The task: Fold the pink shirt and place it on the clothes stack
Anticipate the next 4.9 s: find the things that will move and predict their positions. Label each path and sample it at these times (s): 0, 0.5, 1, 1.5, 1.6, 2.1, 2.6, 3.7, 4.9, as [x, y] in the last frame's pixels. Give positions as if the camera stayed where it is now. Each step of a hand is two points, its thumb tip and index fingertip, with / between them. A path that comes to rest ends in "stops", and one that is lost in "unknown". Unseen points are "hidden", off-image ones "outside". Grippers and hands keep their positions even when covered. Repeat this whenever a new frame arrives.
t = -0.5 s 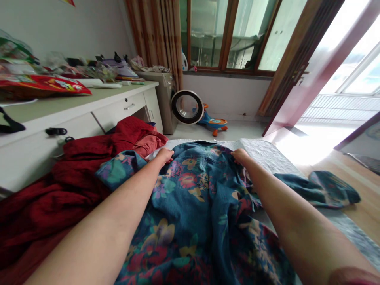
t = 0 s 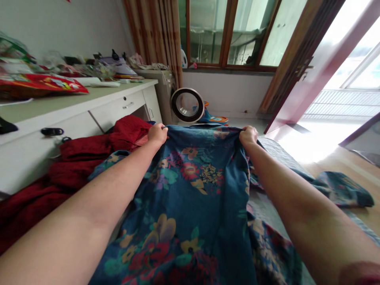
blue floral shirt: [196, 198] [198, 199] [197, 205] [190, 217] [189, 219] [189, 223] [196, 218] [198, 222] [196, 216]
left hand: [167, 128]/[167, 130] [180, 160]/[175, 152] [173, 176]/[174, 167] [125, 177]/[133, 159] [120, 179]/[130, 157] [115, 158]/[126, 158] [167, 242]/[171, 221] [169, 249]/[170, 222] [166, 250]/[169, 226]
right hand: [243, 132]/[241, 131] [222, 155]/[225, 151] [224, 172]/[221, 165] [251, 212]/[243, 197] [247, 219]/[240, 204] [245, 220]/[240, 208] [246, 218]/[243, 213] [291, 270]/[281, 244] [290, 272]/[280, 245]

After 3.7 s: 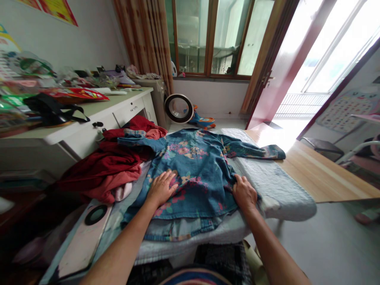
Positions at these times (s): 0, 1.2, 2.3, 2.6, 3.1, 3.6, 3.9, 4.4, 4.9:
left hand: [176, 185]/[175, 174] [174, 184]/[174, 175] [174, 184]/[173, 176] [173, 184]/[173, 176] [173, 184]/[173, 176] [173, 184]/[173, 176] [173, 184]/[174, 177] [183, 192]/[186, 187] [195, 215]/[198, 210]
right hand: [237, 183]/[235, 176] [237, 184]/[234, 177] [236, 184]/[234, 176] [238, 183]/[236, 176] [242, 176]/[239, 173] [249, 190]/[248, 178] [258, 181]/[257, 174] [226, 187]/[224, 181] [213, 193]/[211, 187]

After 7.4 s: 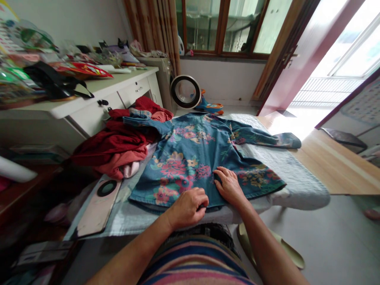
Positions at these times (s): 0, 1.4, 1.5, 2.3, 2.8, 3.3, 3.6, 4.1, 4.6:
left hand: [203, 209]/[205, 209] [214, 213]/[212, 208] [214, 212]/[213, 208] [212, 217]/[213, 217] [152, 171]/[150, 162] [149, 177]/[145, 170] [147, 178]/[143, 176] [143, 187]/[141, 173] [160, 153]/[160, 152]
right hand: [216, 180]/[213, 173] [237, 201]/[235, 203] [233, 202]/[231, 204] [219, 191]/[218, 196] [201, 184]/[200, 172] unknown

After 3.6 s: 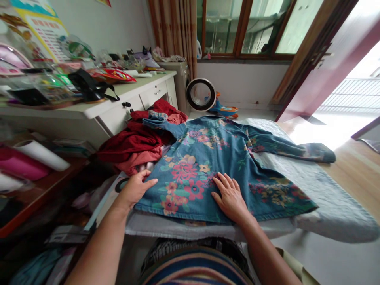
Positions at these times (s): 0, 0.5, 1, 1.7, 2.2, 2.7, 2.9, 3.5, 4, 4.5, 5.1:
left hand: [160, 180]/[156, 177] [156, 188]/[155, 174] [173, 156]/[173, 154] [169, 152]/[171, 147] [182, 159]/[184, 154] [191, 175]/[192, 162] [180, 166]/[180, 157] [193, 183]/[192, 168] [171, 188]/[169, 174] [224, 183]/[227, 176] [228, 188]/[227, 177]

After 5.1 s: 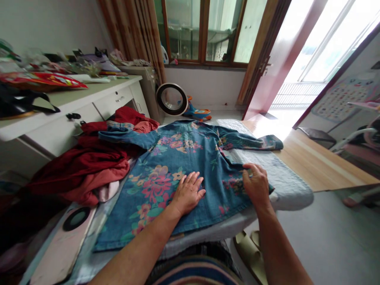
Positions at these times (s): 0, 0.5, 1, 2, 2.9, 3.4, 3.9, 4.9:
left hand: [204, 190]/[204, 179] [207, 194]/[205, 179] [207, 196]/[205, 179] [208, 194]/[209, 181] [209, 175]/[207, 167] [206, 170]/[202, 160] unknown
right hand: [244, 171]/[241, 167] [258, 175]/[258, 177] [265, 179]/[265, 179] [257, 167]/[257, 170] [242, 161]/[245, 164] [246, 156]/[247, 160] [228, 148]/[233, 153] [228, 147]/[229, 144]

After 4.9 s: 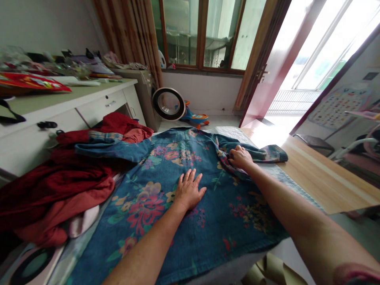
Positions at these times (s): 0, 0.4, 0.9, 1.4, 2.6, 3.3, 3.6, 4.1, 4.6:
right hand: [229, 159]/[230, 155] [235, 145]/[233, 145] [231, 144]/[232, 142] [224, 154]/[225, 145] [245, 170]/[248, 173] [255, 183]/[256, 184] stops

